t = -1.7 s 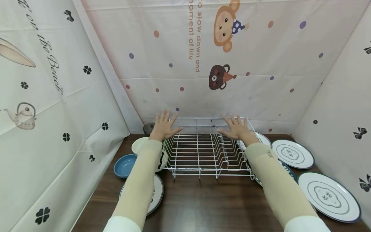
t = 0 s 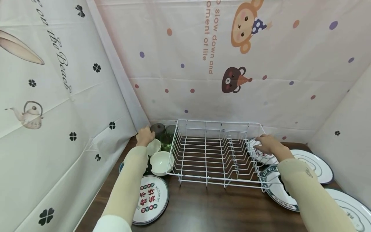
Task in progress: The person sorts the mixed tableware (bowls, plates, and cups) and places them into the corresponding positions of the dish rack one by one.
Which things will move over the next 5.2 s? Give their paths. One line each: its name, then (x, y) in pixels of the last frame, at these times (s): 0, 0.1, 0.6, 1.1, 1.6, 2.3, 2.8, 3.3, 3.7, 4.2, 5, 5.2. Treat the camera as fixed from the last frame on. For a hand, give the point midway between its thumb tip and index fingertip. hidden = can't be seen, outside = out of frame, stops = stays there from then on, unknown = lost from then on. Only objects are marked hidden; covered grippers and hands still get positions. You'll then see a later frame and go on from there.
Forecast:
dark gray translucent cup: (158, 131) (158, 131) (158, 131) (158, 131) (158, 128) (152, 116) (158, 111) (176, 114) (195, 121) (205, 128) (207, 130) (208, 129)
left hand: (151, 132) (151, 132) (150, 134) (151, 134) (150, 129) (142, 118) (146, 111) (166, 110) (186, 116) (195, 122) (197, 125) (190, 122)
right hand: (259, 145) (259, 145) (249, 143) (248, 144) (247, 144) (250, 144) (244, 145) (243, 146) (235, 141) (219, 131) (219, 129) (221, 129)

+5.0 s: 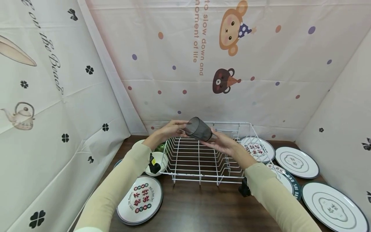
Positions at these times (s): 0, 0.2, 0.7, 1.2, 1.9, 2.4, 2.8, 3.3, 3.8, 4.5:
dark gray translucent cup: (199, 129) (200, 128) (203, 125) (196, 122) (176, 131) (176, 131) (177, 131) (181, 136) stops
left hand: (189, 124) (183, 122) (168, 138) (166, 150) (166, 150) (166, 150) (166, 150) (166, 145) (157, 138) (162, 141)
right hand: (210, 128) (212, 128) (216, 120) (202, 115) (177, 128) (177, 130) (177, 129) (198, 123) (236, 133) (248, 139)

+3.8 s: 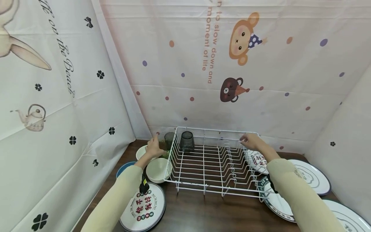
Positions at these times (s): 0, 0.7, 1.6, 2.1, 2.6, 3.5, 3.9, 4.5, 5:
green translucent cup: (165, 150) (166, 147) (162, 145) (161, 133) (179, 129) (199, 137) (201, 138) (211, 133) (213, 135)
left hand: (163, 144) (168, 147) (164, 142) (156, 131) (172, 127) (193, 134) (194, 135) (181, 139) (173, 156)
right hand: (243, 142) (255, 149) (254, 150) (253, 151) (240, 146) (210, 138) (212, 138) (223, 130) (216, 129)

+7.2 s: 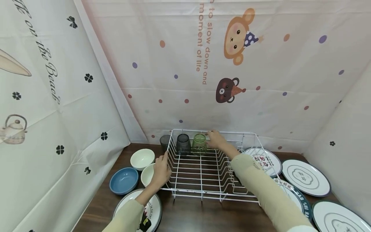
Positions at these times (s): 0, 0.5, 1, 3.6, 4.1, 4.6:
dark gray translucent cup: (166, 142) (166, 142) (166, 142) (170, 135) (184, 142) (202, 153)
left hand: (167, 160) (156, 143) (163, 138) (163, 133) (178, 140) (196, 150)
right hand: (207, 138) (250, 145) (271, 156) (265, 148) (239, 138) (212, 150)

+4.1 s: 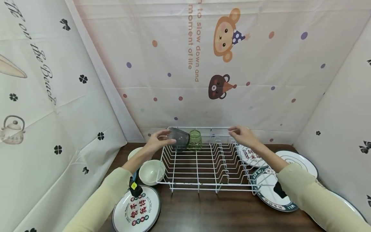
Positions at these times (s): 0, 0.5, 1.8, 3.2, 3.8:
dark gray translucent cup: (179, 138) (196, 147) (207, 140) (179, 151) (177, 150)
left hand: (173, 136) (190, 145) (164, 152) stops
right hand: (230, 132) (206, 144) (217, 135) (178, 149) (176, 149)

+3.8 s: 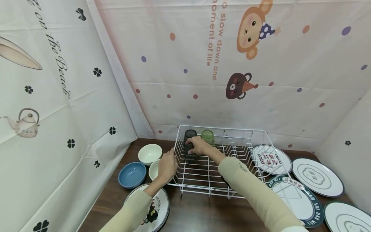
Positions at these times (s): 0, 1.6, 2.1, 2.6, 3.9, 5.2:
left hand: (175, 154) (175, 153) (176, 154) (149, 146) (147, 147) (158, 146)
right hand: (188, 150) (276, 148) (278, 155) (275, 156) stops

